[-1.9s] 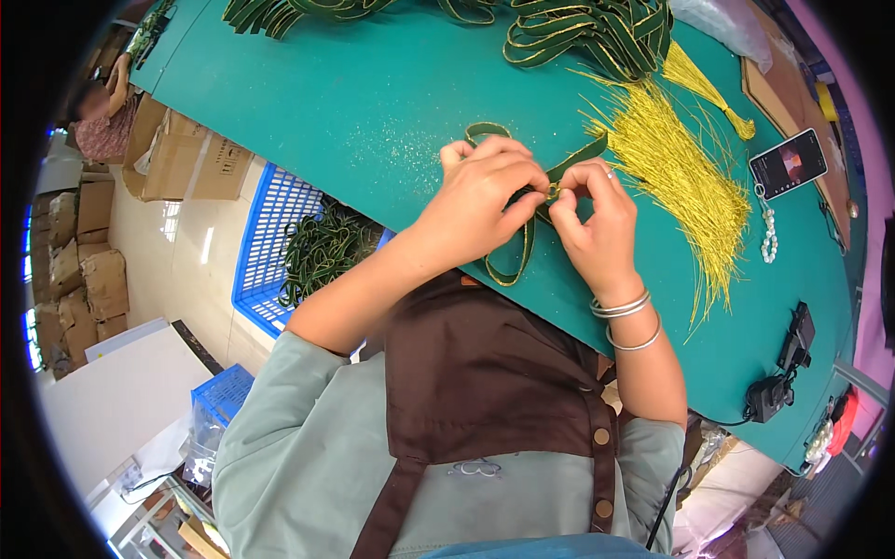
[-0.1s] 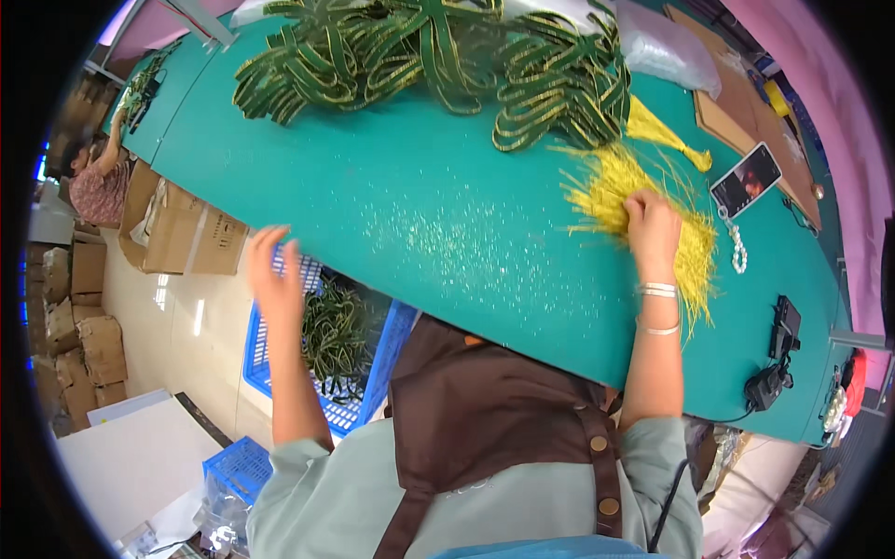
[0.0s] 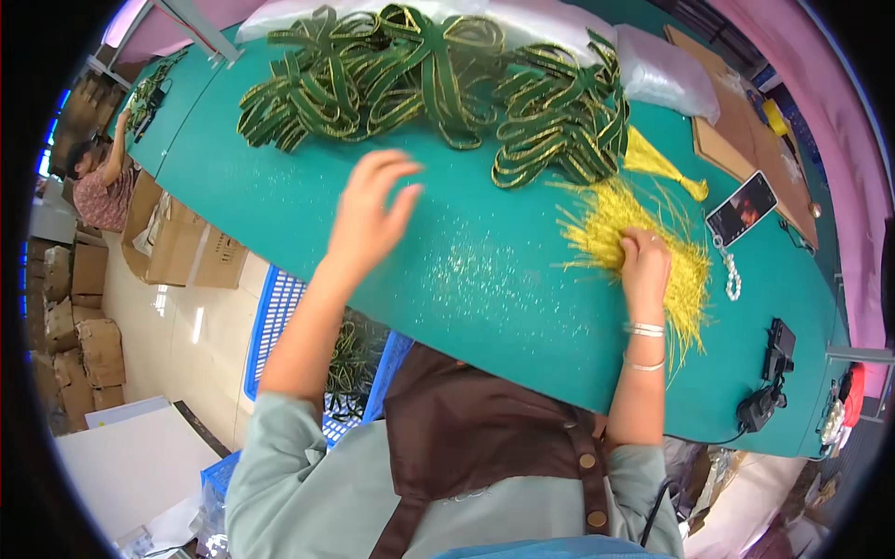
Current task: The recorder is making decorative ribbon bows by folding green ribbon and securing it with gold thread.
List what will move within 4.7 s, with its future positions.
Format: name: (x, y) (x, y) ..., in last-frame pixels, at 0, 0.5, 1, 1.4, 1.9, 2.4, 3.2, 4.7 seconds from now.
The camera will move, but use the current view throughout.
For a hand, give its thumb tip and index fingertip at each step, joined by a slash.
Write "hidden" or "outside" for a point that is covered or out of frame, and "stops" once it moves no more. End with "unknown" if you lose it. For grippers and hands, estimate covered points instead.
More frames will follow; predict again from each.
green ribbon bow with gold edges: hidden (574, 78) (486, 158) (527, 289) (526, 293) (526, 293) (526, 293) (534, 295)
left hand: (408, 191)/(406, 171) (550, 69)/(555, 42) (449, 190)/(424, 139) (508, 327)/(483, 291) (507, 307)/(498, 271) (448, 283)/(443, 256) (457, 285)/(454, 266) (529, 307)/(526, 303)
right hand: (628, 239)/(629, 235) (621, 247)/(622, 244) (626, 237)/(628, 236) (643, 230)/(643, 226) (654, 226)/(662, 221) (715, 229)/(730, 221) (654, 223)/(656, 220) (551, 310)/(552, 308)

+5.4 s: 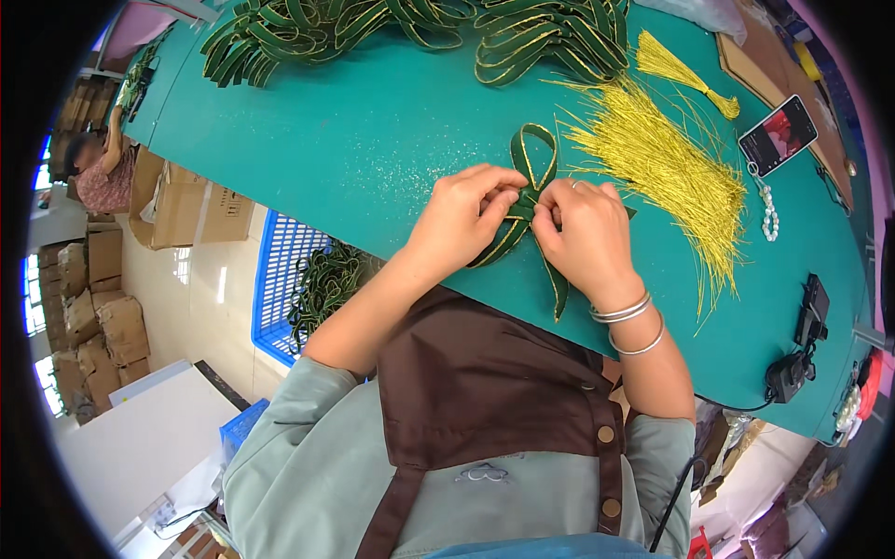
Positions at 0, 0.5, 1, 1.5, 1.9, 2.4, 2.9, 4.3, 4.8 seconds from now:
single gold thread: (531, 200) (532, 198) (529, 197) (531, 197) (502, 169) (566, 194) (571, 193) stops
left hand: (512, 193)/(520, 180) (513, 197)/(521, 188) (515, 197)/(521, 188) (516, 198)/(526, 186) (452, 145)/(455, 138) (569, 190)/(568, 184) (561, 199)/(556, 190) (556, 190)/(554, 187) (542, 186)/(544, 177)
right hand: (541, 206)/(551, 211) (537, 206)/(546, 211) (529, 209)/(541, 212) (529, 207)/(545, 210) (565, 196)/(569, 194) (565, 190)/(559, 185) (580, 186)/(573, 179) (594, 191)/(595, 179) (600, 189)/(597, 188)

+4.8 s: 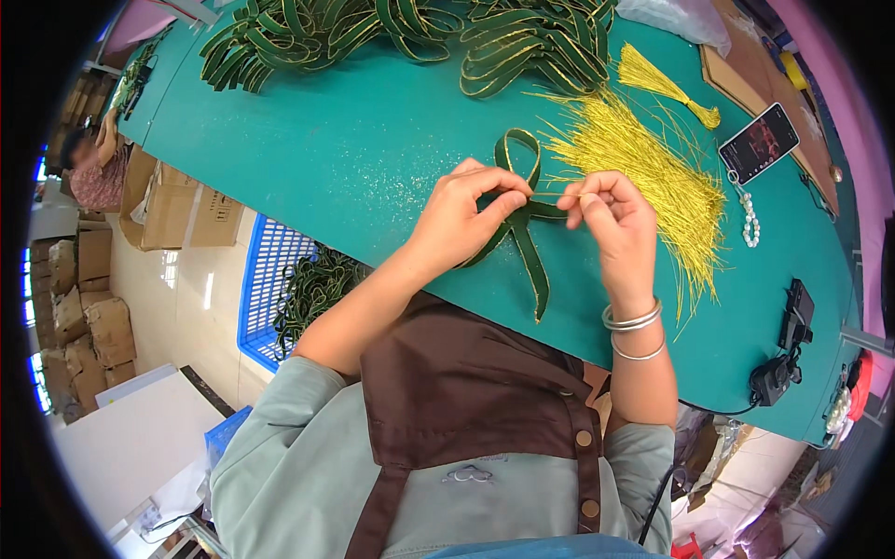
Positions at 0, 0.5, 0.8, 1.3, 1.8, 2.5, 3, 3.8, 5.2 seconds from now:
single gold thread: (551, 194) (512, 207) (511, 206) (524, 203) (521, 200) (524, 205) (521, 202) (545, 200) (551, 201)
left hand: (522, 194)/(525, 185) (504, 197)/(514, 208) (502, 197)/(506, 203) (510, 198)/(506, 189) (511, 206)/(507, 198) (515, 214)/(509, 204) (511, 219)/(510, 205) (525, 200)/(520, 195) (531, 210)/(522, 205)
right hand: (578, 197)/(575, 196) (521, 226)/(519, 220) (523, 225)/(524, 216) (528, 210)/(530, 202) (528, 206)/(531, 196) (536, 207)/(536, 200) (539, 208)/(540, 203) (564, 204)/(566, 199) (573, 203)/(572, 200)

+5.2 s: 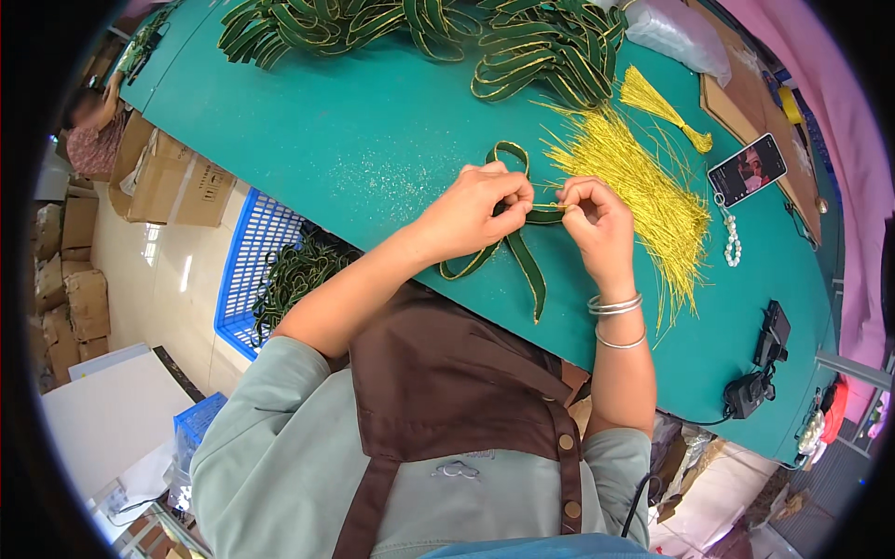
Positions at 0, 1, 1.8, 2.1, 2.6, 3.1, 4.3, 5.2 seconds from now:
green ribbon bow with gold edges: (508, 215) (509, 217) (507, 216) (510, 217) (230, 227) hidden hidden hidden
left hand: (528, 211)/(520, 206) (525, 212)/(523, 198) (506, 202)/(519, 192) (507, 208)/(523, 201) (212, 234)/(222, 236) (245, 235)/(238, 229) outside (462, 228)/(459, 205)
right hand: (567, 209)/(567, 206) (567, 201)/(568, 198) (566, 211)/(567, 211) (572, 205)/(574, 208) (593, 165)/(600, 158) (621, 168)/(619, 158) (631, 173)/(624, 158) (604, 180)/(606, 170)

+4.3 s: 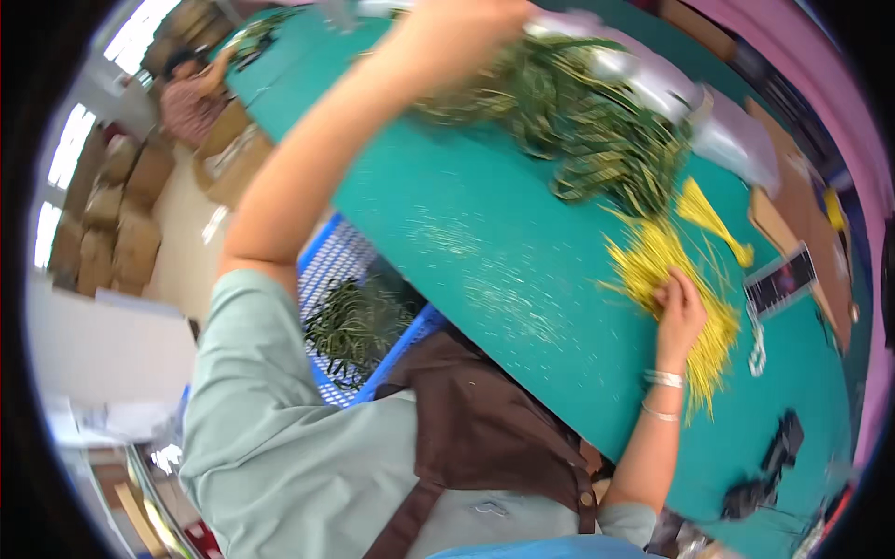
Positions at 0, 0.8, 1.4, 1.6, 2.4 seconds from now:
single gold thread: hidden hidden (555, 287) (551, 283) (603, 287)
left hand: (499, 36)/(516, 28) (519, 309)/(521, 289) (538, 291)/(548, 280) (538, 289)/(544, 282) (601, 293)/(608, 287)
right hand: (674, 283)/(670, 269) (647, 289)/(651, 279) (561, 294)/(564, 293) (555, 292)/(560, 291) (588, 297)/(590, 289)

